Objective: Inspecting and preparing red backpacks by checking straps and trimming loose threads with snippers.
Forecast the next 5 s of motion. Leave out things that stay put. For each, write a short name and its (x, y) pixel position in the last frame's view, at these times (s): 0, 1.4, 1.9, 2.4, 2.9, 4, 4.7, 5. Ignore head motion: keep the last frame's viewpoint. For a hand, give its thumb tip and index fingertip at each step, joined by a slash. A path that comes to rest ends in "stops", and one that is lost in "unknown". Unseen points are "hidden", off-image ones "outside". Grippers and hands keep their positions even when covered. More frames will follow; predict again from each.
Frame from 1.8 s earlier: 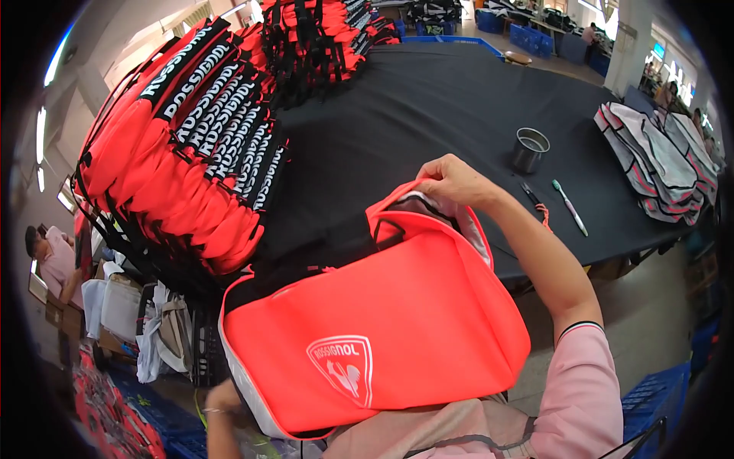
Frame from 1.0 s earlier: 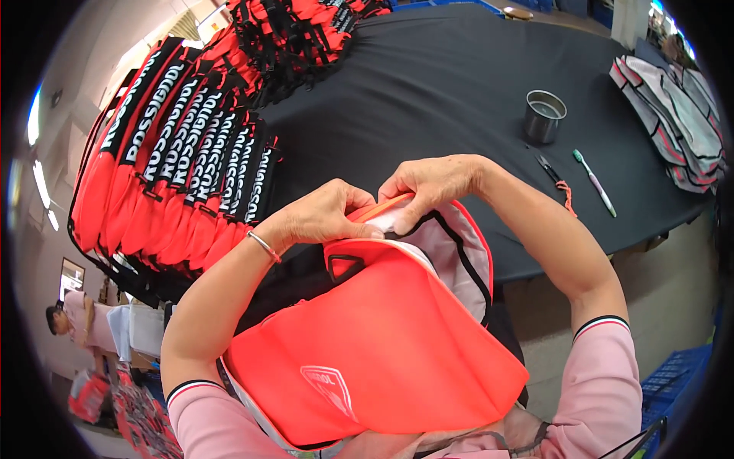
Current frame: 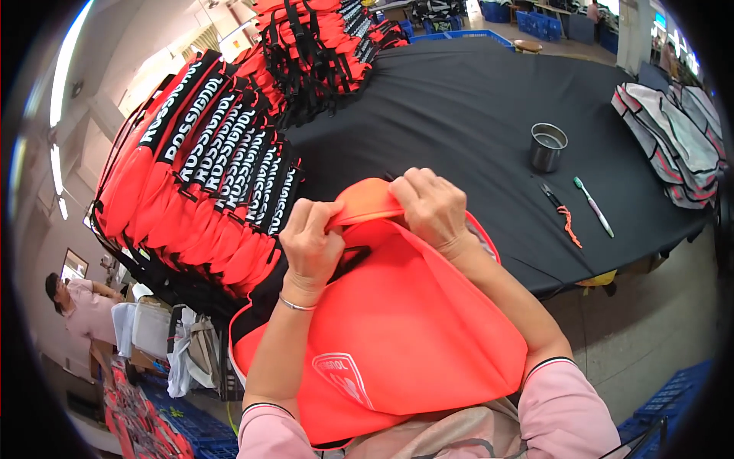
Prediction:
red Rossignol backpack: (384, 327) (403, 343) (398, 343) (411, 333) (413, 339) (381, 330) (390, 326) (395, 346)
left hand: (325, 222)/(337, 206) (440, 338)/(430, 329) (440, 306)/(443, 294) (441, 289)/(452, 288) (446, 275)/(461, 267) (395, 238)/(416, 233) (380, 223)/(392, 219) (401, 301)/(396, 298)
right hand: (399, 192)/(402, 193) (449, 346)/(431, 337) (452, 327)/(457, 326) (468, 326)/(477, 317) (468, 296)/(477, 316) (439, 300)/(456, 280) (433, 233)/(431, 217) (421, 286)/(412, 279)

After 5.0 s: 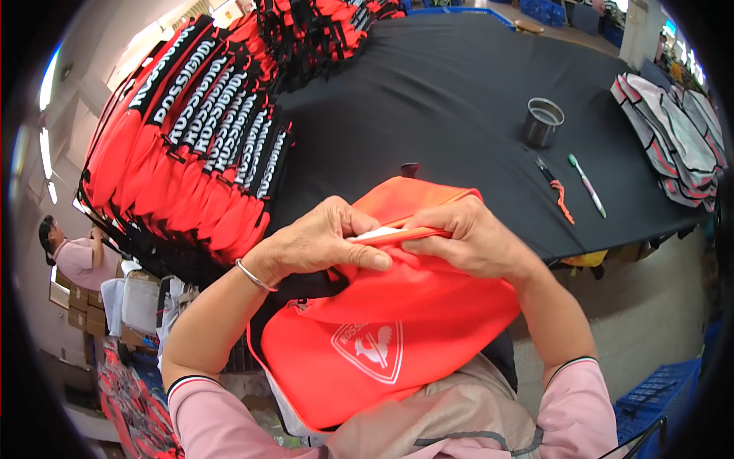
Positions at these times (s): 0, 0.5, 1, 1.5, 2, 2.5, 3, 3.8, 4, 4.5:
red Rossignol backpack: (384, 310) (392, 329) (395, 332) (399, 320) (368, 276) (380, 277) (369, 270) (370, 273) (361, 265) (364, 265)
left hand: (391, 262)/(385, 259) (390, 332)/(393, 313) (395, 315)/(408, 295) (380, 287)/(386, 246) (262, 118)/(291, 121) (409, 202)/(407, 176) (405, 209)/(407, 186) (388, 206)/(373, 179) (380, 202)/(370, 180) (376, 197)/(369, 179)
right hand: (411, 247)/(402, 240) (430, 267)/(442, 277) (416, 240)/(440, 263) (397, 224)/(424, 246) (470, 230)/(450, 243) (467, 257)/(457, 252) (446, 243)/(455, 244) (461, 238)/(442, 237) (444, 232)/(416, 226) (447, 231)/(424, 222)

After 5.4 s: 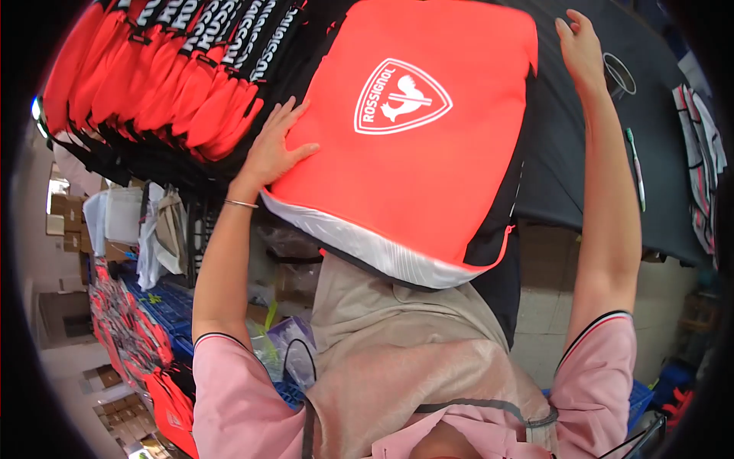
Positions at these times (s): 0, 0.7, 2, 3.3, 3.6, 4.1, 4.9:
red Rossignol backpack: (401, 143) (408, 160) (597, 106) (473, 181) (478, 171) (500, 168) (564, 239)
left hand: (319, 141)/(312, 96) (419, 303)/(421, 273) (485, 87)/(475, 111) (403, 310)/(420, 265) (387, 292)/(408, 269) (467, 98)/(486, 93) outside
right hand: (568, 21)/(574, 18) (454, 297)/(460, 273) (618, 113)/(646, 138) (449, 310)/(471, 261) (435, 306)/(455, 277) (573, 160)/(590, 173) unknown

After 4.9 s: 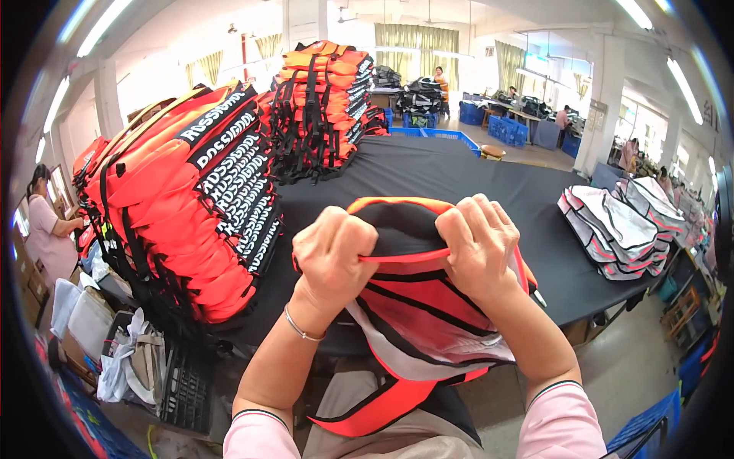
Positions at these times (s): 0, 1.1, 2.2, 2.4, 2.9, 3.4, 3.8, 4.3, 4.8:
red Rossignol backpack: (419, 298) (420, 285) (362, 339) (360, 342) (378, 324) (384, 309) (395, 319) (382, 330) (397, 333)
left hand: (371, 238)/(361, 247) (268, 139)/(272, 136) (286, 256)/(292, 262) (268, 234)/(279, 241) (396, 243)/(397, 228) (395, 220)/(407, 205) (392, 312)/(398, 300) (388, 386)/(378, 388) (394, 357)/(399, 340)
right hand: (445, 229)/(449, 233) (524, 174)/(519, 162) (425, 264)/(427, 259) (430, 252)/(435, 261) (410, 241)/(411, 235) (425, 235)/(425, 218) (422, 310)/(422, 286) (415, 397)/(420, 397) (389, 288)/(403, 313)

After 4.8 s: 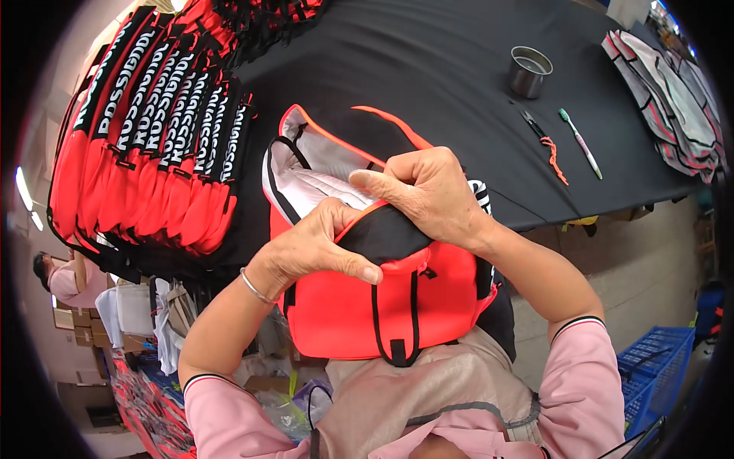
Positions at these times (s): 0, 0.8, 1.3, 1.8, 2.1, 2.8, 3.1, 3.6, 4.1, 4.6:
red Rossignol backpack: (384, 247) (356, 233) (352, 216) (291, 236) (265, 277) (321, 301) (308, 317) (300, 294) (317, 279) (323, 174)
left hand: (380, 288)/(391, 252) (286, 111)/(292, 90) (266, 106)/(236, 89) (202, 124)/(200, 107) (204, 191)/(208, 184) (306, 313)/(353, 268) (302, 336)/(339, 277) (273, 303)/(292, 204) (235, 274)/(243, 200) (138, 118)/(172, 105)
right hand: (358, 177)/(393, 207) (488, 193)/(522, 216) (268, 102)/(252, 85) (212, 106)/(188, 92) (239, 158)/(203, 139) (303, 226)/(339, 214) (254, 188)/(285, 169) (255, 189)/(268, 171) (326, 185)/(329, 163) outside

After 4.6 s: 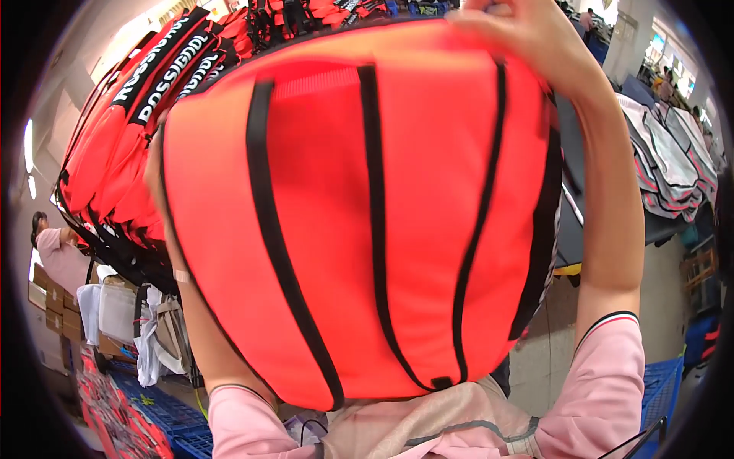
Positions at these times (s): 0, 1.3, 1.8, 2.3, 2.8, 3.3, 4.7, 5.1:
red Rossignol backpack: (361, 218) (395, 265) (419, 263) (399, 280) (391, 287) (391, 291) (392, 284) (392, 284)
black thread snippers with orange cord: (527, 189) (527, 189) (527, 188) (472, 158) (459, 190) (456, 191) (428, 192) (427, 168)
left hand: (176, 125)/(210, 123) (354, 163)/(349, 153) (398, 161)/(389, 143) (438, 240)/(423, 207) (413, 216)/(408, 204) (425, 208)/(420, 207) (406, 206)/(402, 209) (474, 286)/(463, 285)
right hand: (460, 29)/(464, 24) (398, 151)/(399, 155) (524, 195)/(532, 193) (460, 167)/(473, 156) (440, 196)/(456, 189) (438, 196)/(454, 189) (426, 204)/(433, 193) (410, 173)/(425, 160)

